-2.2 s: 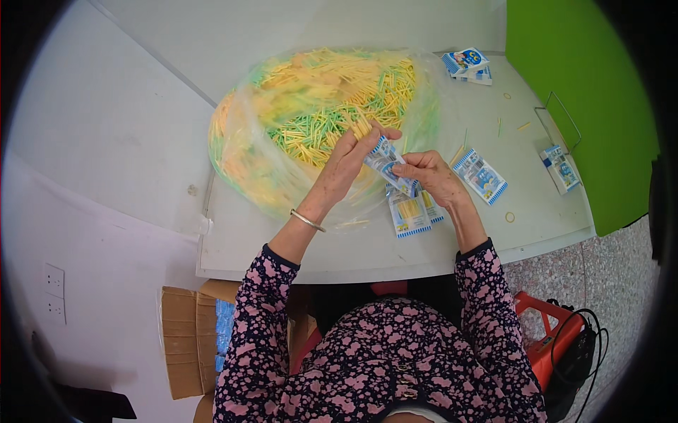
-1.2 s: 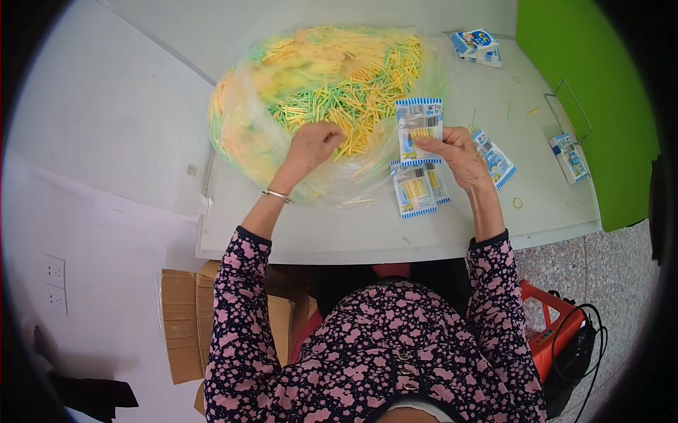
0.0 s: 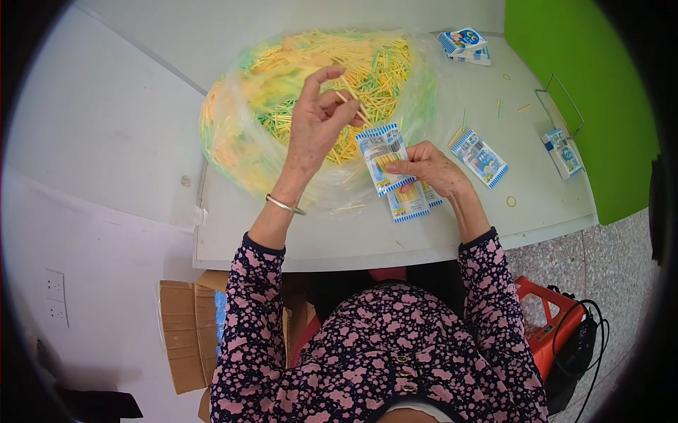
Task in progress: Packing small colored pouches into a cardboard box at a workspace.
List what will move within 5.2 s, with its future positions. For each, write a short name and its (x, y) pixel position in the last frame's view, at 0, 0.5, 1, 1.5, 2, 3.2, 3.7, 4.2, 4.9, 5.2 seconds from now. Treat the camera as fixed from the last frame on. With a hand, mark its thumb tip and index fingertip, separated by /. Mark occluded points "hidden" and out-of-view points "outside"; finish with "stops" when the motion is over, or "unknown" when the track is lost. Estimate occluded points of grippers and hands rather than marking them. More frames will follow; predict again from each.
blue and white pouch: (386, 159) (387, 163) (397, 170) (417, 185) (411, 194) stops
blue and white pouch: (480, 159) (480, 159) (480, 159) (478, 157) (426, 139) (399, 151) (397, 150) (406, 140) (403, 141) (407, 137)
blue and white pouch: hidden hidden hidden hidden (442, 168) (431, 180) stops
bunch of yellow sticks: (388, 164) (388, 169) (400, 174) (413, 188) stops
few yellow sticks: (353, 103) (371, 132) hidden hidden hidden hidden hidden hidden hidden hidden
left hand: (356, 104)/(344, 75) (367, 130)/(372, 124) (387, 150)/(389, 140) (399, 173)/(403, 152) (417, 144)/(407, 119) (323, 132)/(330, 118) (333, 134)/(340, 122) (314, 132)/(320, 126) (338, 133)/(339, 127) (322, 130)/(322, 127)
right hand: (388, 167)/(385, 171) (388, 173)/(385, 175) (403, 176)/(400, 172) (485, 156)/(493, 152) (449, 129)/(450, 132) (412, 143)/(410, 149) (409, 142)/(407, 149) (415, 135)/(413, 144) stops

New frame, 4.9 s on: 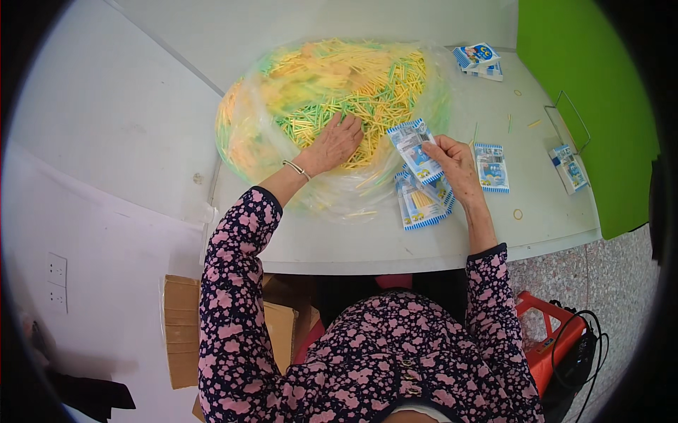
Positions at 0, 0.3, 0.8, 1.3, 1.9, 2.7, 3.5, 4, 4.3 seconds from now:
blue and white pouch: (417, 151) (421, 147) (400, 156) (400, 165) (400, 167) (394, 175) (394, 169) (391, 160) (400, 168)
bunch of yellow and green sticks: hidden (346, 132) (348, 101) (358, 99) (356, 116) (364, 123) (368, 136) (391, 169) (399, 175)
left hand: (353, 141)/(354, 135) (337, 137)/(338, 135) (355, 93)/(365, 103) (365, 88)/(381, 100) (358, 100)/(381, 113) (369, 112)/(385, 123) (376, 137)/(387, 133) (389, 146)/(387, 125) (396, 150)/(396, 133)
right hand: (426, 147)/(425, 156) (429, 144)/(427, 153) (408, 149)/(404, 157) (406, 160)/(401, 167) (406, 163)/(404, 174) (401, 170)/(399, 180) (402, 164)/(400, 170) (402, 162)/(396, 158) (408, 166)/(405, 171)

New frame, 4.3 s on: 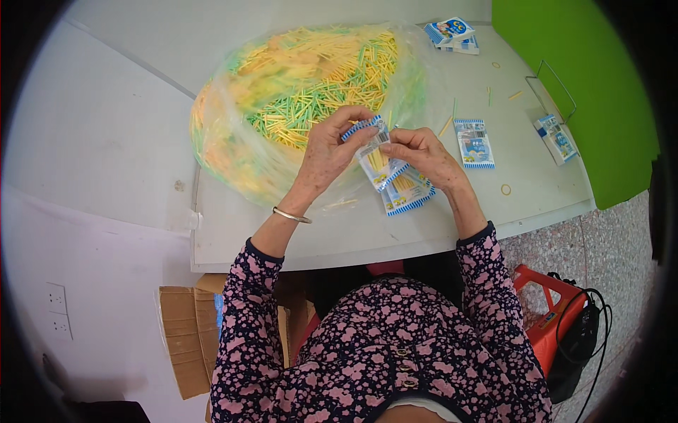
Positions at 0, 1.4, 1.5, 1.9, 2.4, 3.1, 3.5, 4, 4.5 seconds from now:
blue and white pouch: (375, 152) (414, 154) (413, 158) (405, 148) (399, 146) (398, 159) (399, 179) (400, 185) (400, 185)
blue and white pouch: (475, 144) (475, 144) (475, 144) (475, 144) (475, 144) (475, 144) (475, 144) (471, 142) (395, 131)
bunch of yellow and green sticks: (376, 160) (413, 163) (416, 165) (410, 156) (402, 155) (398, 162) (399, 180) stops
left hand: (371, 134)/(370, 116) (412, 151)/(399, 126) (412, 153)/(401, 127) (324, 133)/(326, 127) (318, 121)/(320, 117) (377, 130)/(379, 122) (391, 165)/(388, 149) (385, 153)/(381, 134) (401, 124)/(399, 121)
right hand: (385, 149)/(383, 155) (413, 175)/(406, 172) (413, 174)/(407, 172) (409, 157)/(402, 159) (402, 154)/(393, 151) (399, 164)/(389, 159) (466, 143)/(480, 137) (477, 139)/(480, 134) (420, 140)/(420, 131)

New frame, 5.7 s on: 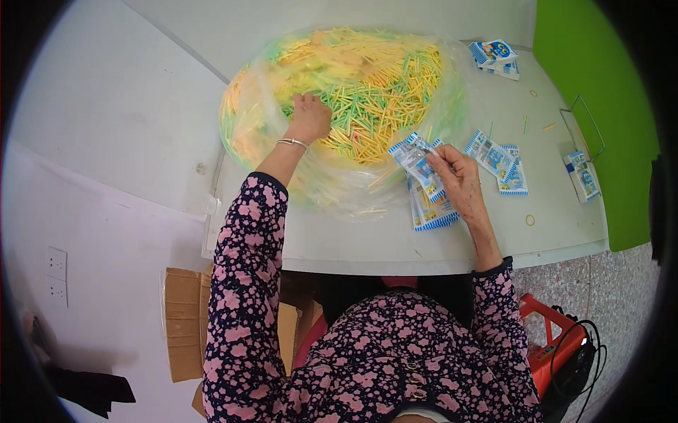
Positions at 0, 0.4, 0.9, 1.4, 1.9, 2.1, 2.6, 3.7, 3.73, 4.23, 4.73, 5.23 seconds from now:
blue and white pouch: (422, 166) (423, 163) (417, 154) (419, 156) (421, 158) (417, 164) (419, 169) (400, 139) (398, 136) (396, 132) (426, 150) (430, 150)
bunch of green and yellow sticks: hidden hidden (330, 96) (342, 101) (346, 103) (371, 103) (393, 120) (368, 102) (366, 98) (397, 139) (427, 156) (430, 157)
left hand: (319, 127)/(315, 120) (317, 121)/(314, 115) (331, 84)/(340, 91) (349, 100)/(348, 105) (351, 93)/(353, 103) (374, 86)/(381, 103) (394, 100)/(405, 122) (366, 99)/(375, 93) (361, 95)/(368, 89) (383, 112)/(379, 89) (417, 144)/(405, 108) (420, 158)/(399, 118)

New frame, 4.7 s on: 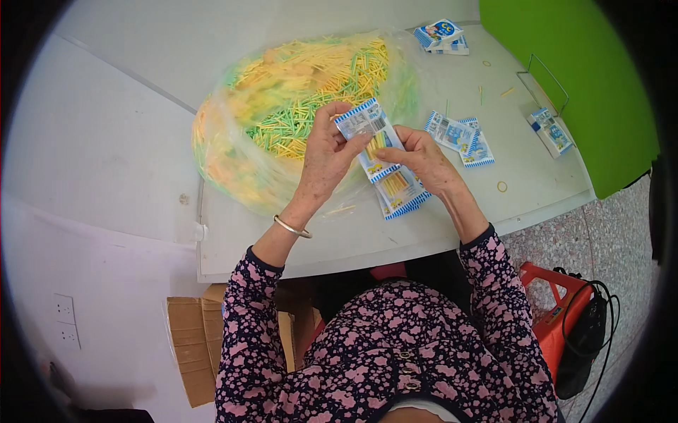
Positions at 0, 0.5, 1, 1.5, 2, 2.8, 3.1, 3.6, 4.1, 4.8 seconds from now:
blue and white pouch: (372, 141) (377, 140) (384, 148) (391, 147) (397, 159) (404, 187) (401, 194) stops
blue and white pouch: (450, 132) (450, 132) (450, 132) (450, 132) (450, 132) (457, 136) (407, 146) (386, 165) (378, 169) (386, 153)
bunch of green and yellow sticks: (376, 147) (380, 147) (387, 154) (395, 155) (400, 165) (404, 190) stops
left hand: (367, 138)/(350, 106) (372, 150)/(348, 117) (389, 158)/(376, 132) (388, 159)/(386, 141) (392, 167)/(388, 143) (391, 174)/(381, 147) (406, 146)/(390, 132) (378, 154)/(381, 156) (360, 158)/(358, 160) (304, 157)/(313, 142)
right hand: (377, 153)/(373, 148) (385, 158)/(376, 152) (388, 170)/(384, 167) (393, 172)/(388, 166) (396, 177)/(391, 170) (459, 137)/(462, 131) (426, 144)/(429, 134) (398, 160)/(399, 156) (386, 164)/(389, 165) (400, 150)/(400, 155)

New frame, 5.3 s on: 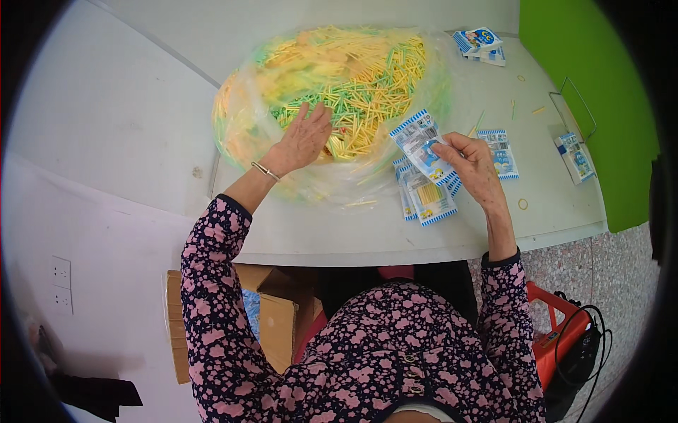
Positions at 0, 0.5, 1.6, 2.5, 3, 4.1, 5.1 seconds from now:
blue and white pouch: (425, 147) (420, 129) (417, 127) (400, 130) (394, 133) (391, 144) (363, 134)
bunch of yellow sticks: hidden (335, 109) hidden (333, 101) (325, 80) (346, 100) (369, 143)
left hand: (321, 136)/(322, 128) (326, 127)/(320, 124) (351, 136)/(351, 125) (342, 99)/(347, 102) (334, 74)/(345, 81) (365, 100)/(381, 106) (352, 108)/(357, 97)
right hand: (435, 148)/(433, 152) (429, 133)/(427, 141) (428, 129)/(424, 136) (409, 132)/(403, 136) (404, 134)/(399, 139) (402, 144)/(395, 152) (379, 132)/(376, 135)

